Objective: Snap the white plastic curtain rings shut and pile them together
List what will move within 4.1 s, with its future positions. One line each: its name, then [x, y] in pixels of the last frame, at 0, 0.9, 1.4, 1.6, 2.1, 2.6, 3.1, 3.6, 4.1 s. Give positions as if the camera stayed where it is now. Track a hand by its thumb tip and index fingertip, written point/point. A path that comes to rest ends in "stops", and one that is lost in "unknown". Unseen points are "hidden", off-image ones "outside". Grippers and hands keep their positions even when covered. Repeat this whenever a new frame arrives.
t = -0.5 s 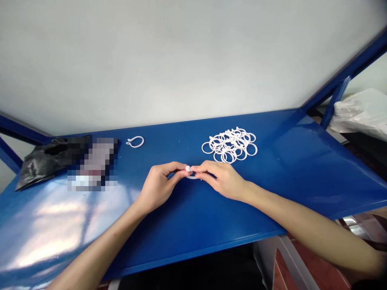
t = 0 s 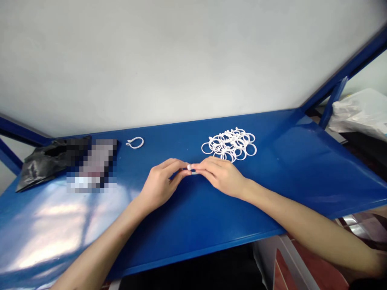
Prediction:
white plastic curtain ring: [136, 143] [150, 146] [190, 167] [186, 168] [185, 175] [186, 176] [188, 175] [190, 180] [192, 183]
left hand: [187, 170]/[190, 173] [152, 151]/[152, 151] [186, 175]/[189, 172] [184, 172]/[183, 173] [185, 178]/[188, 179] [188, 178]/[190, 179] [189, 175]/[188, 182] [190, 177]/[197, 179] [190, 177]/[195, 187]
right hand: [197, 174]/[188, 173] [216, 130]/[216, 132] [193, 167]/[188, 157] [194, 170]/[194, 160] [190, 181]/[189, 182] [193, 180]/[189, 182] [193, 174]/[191, 173] [199, 179]/[190, 176] [197, 180]/[190, 177]

